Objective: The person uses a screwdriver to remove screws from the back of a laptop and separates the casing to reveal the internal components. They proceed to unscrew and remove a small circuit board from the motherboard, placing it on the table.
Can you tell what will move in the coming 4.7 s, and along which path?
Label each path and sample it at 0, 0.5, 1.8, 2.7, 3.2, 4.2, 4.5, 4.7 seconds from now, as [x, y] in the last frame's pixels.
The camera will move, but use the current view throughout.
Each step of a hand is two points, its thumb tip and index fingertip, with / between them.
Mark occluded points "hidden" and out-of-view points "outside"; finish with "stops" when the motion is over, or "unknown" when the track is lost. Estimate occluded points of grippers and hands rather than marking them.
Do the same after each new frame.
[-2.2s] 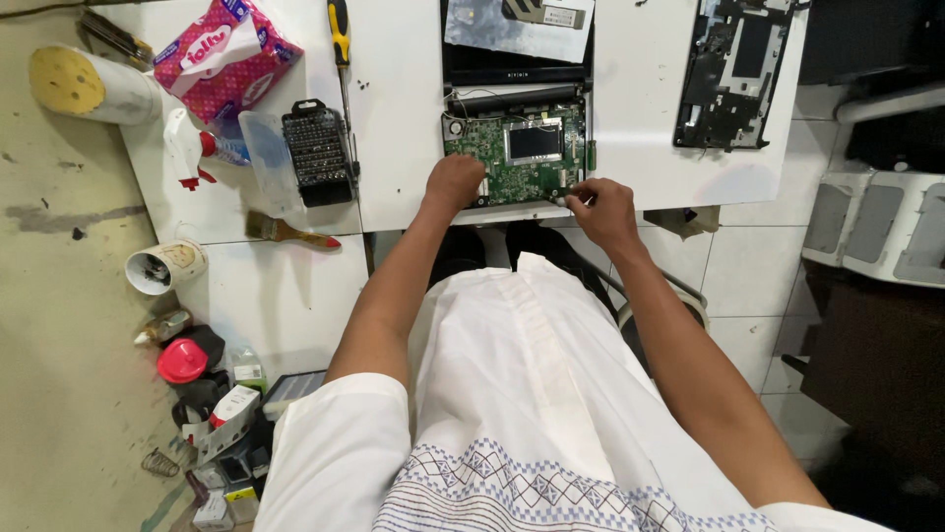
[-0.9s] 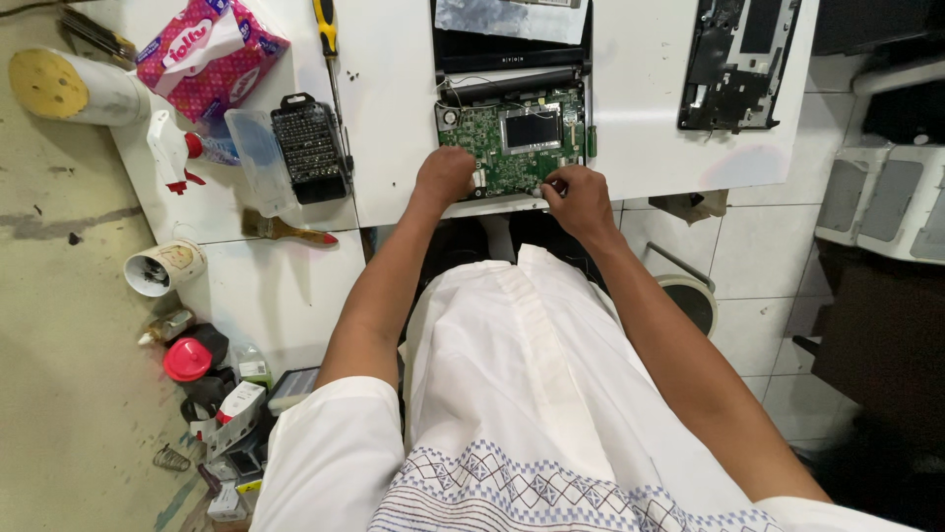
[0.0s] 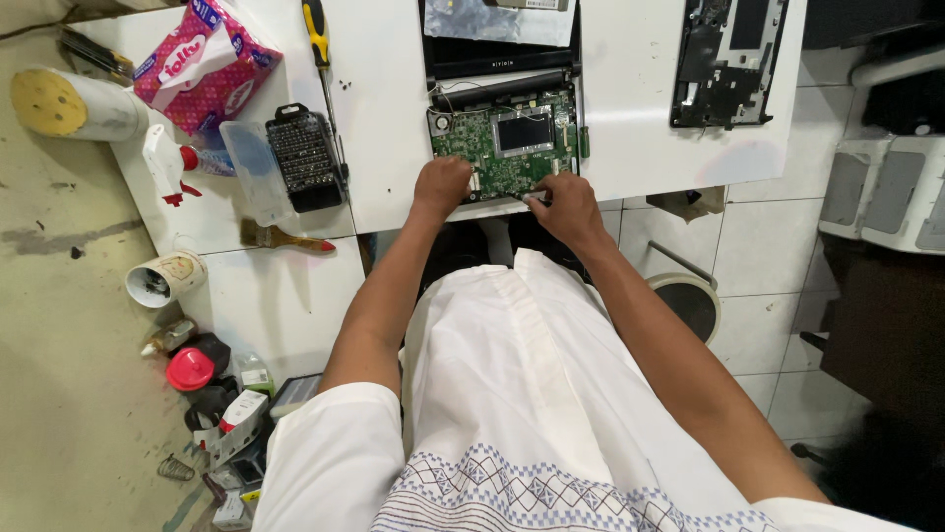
black and silver precision screwdriver: [537, 195] [511, 190] [487, 189] [486, 185] [497, 182] [531, 186] [549, 194] [559, 194]
left hand: [464, 188]/[458, 182] [462, 186]/[456, 184] [465, 184]/[464, 177] [464, 182]/[464, 175] [472, 176]/[475, 166] [395, 180]/[391, 179] [470, 181]/[462, 183] [472, 186]/[465, 185]
right hand: [530, 198]/[537, 190] [503, 187]/[509, 185] [494, 185]/[498, 183] [496, 182]/[502, 178] [505, 181]/[508, 177] [531, 185]/[536, 182] [553, 190]/[557, 189] [559, 192]/[563, 190]

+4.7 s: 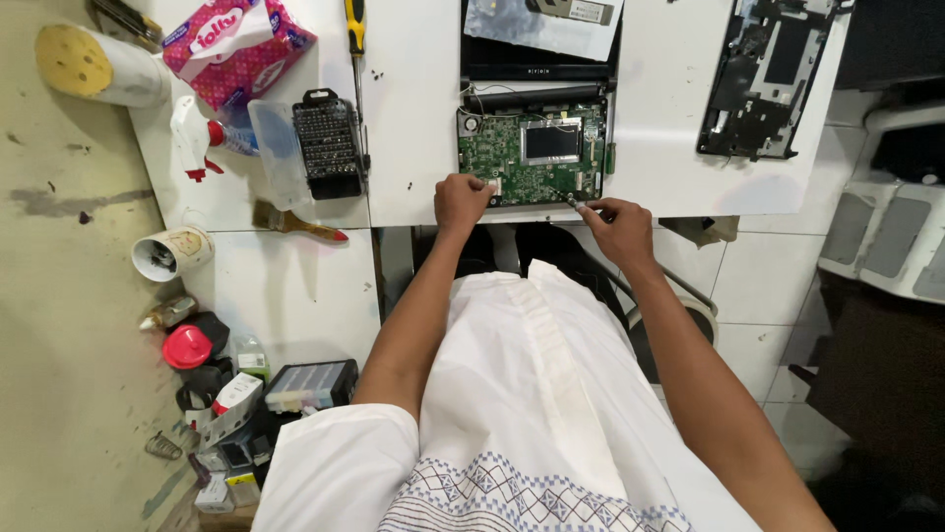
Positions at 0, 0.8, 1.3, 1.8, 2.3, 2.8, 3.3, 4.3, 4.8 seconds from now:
black and silver precision screwdriver: [589, 210] [582, 181] [664, 157] [663, 155] [618, 165] [684, 170] stops
small green circuit card with white label: [493, 186] [497, 172] [599, 201] [607, 175] [592, 179] [643, 192] [739, 263] [718, 224] [742, 284]
left hand: [494, 191]/[486, 189] [502, 175]/[490, 173] [600, 219]/[599, 224] [593, 190]/[583, 162] [570, 184]/[580, 191] [625, 198]/[643, 207] [732, 301]/[737, 221] [696, 241]/[700, 202] [707, 270]/[729, 288]
right hand: [584, 207]/[587, 205] [588, 188]/[580, 210] [599, 204]/[589, 197] [667, 163]/[629, 151] [611, 184]/[623, 175] [644, 183]/[625, 163] [755, 248]/[740, 206] [699, 253]/[729, 197] [734, 247]/[751, 278]

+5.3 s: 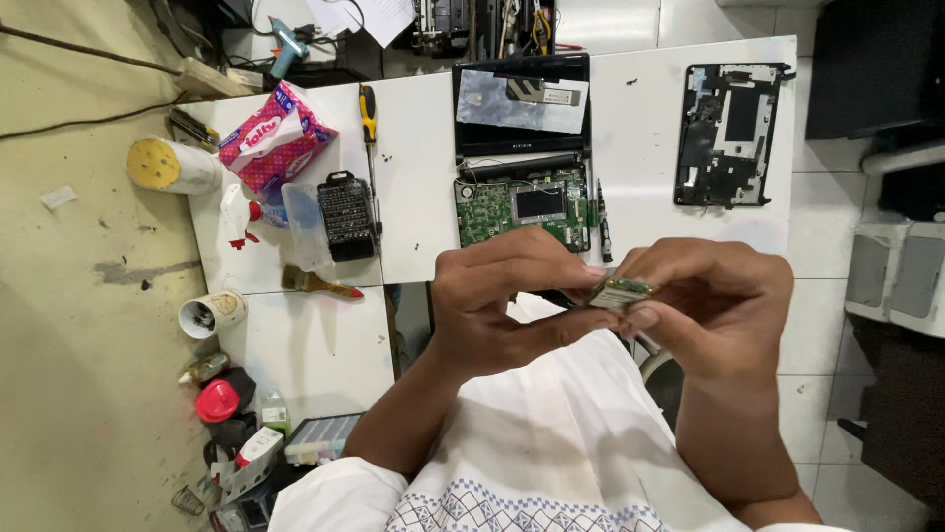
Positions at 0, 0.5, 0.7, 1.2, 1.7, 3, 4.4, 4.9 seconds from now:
small green circuit card with white label: [620, 296] [620, 320] [623, 325] [627, 318] [629, 314] [612, 270] [513, 259] [453, 280]
left hand: [609, 319]/[590, 276] [615, 359]/[606, 287] [621, 356]/[608, 296] [625, 347]/[611, 292] [628, 341]/[614, 290] [599, 288]/[597, 279] [512, 262]/[513, 260] [453, 288]/[451, 272]
right hand: [631, 310]/[636, 285] [649, 336]/[648, 285] [653, 341]/[653, 290] [648, 317]/[657, 290] [643, 310]/[656, 284] [643, 267]/[644, 248] [514, 251]/[514, 243] [461, 270]/[459, 261]

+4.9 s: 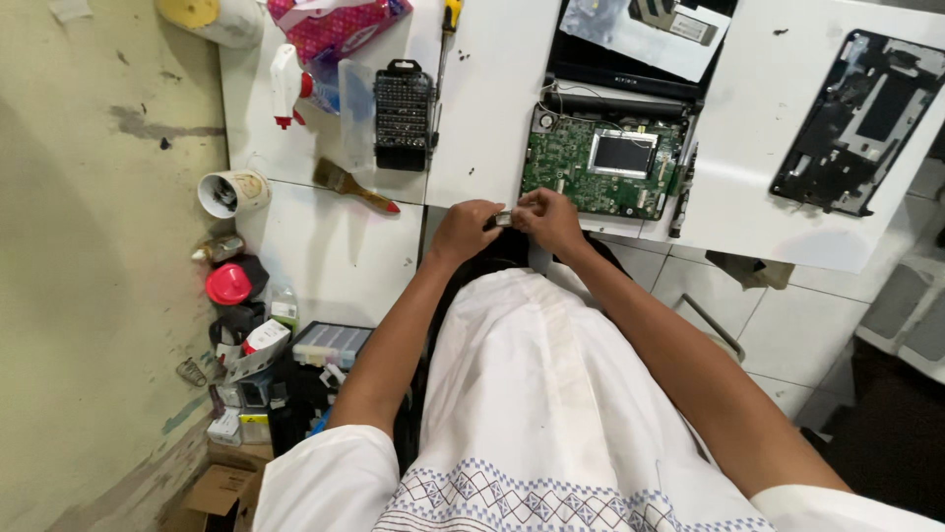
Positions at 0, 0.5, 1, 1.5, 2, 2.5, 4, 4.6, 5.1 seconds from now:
black and silver precision screwdriver: [684, 195] [684, 195] [684, 195] [694, 192] [715, 212] [712, 229] [700, 236] [701, 236] [694, 218]
small green circuit card with white label: [503, 219] [462, 181] stops
left hand: [500, 227]/[503, 209] [461, 191]/[464, 176] [468, 189]/[466, 166] [578, 202]/[589, 177] [574, 197]/[598, 178] [569, 199]/[603, 179] [536, 193]/[561, 174] [539, 191]/[561, 173] [549, 195]/[565, 177]
right hand: [518, 211]/[517, 200] [623, 201]/[612, 203] [702, 223]/[715, 217] [683, 217]/[694, 210] [705, 233]/[705, 238] [701, 243]/[703, 233] [694, 257]/[697, 241] [696, 255]/[697, 240] [686, 235]/[689, 234]

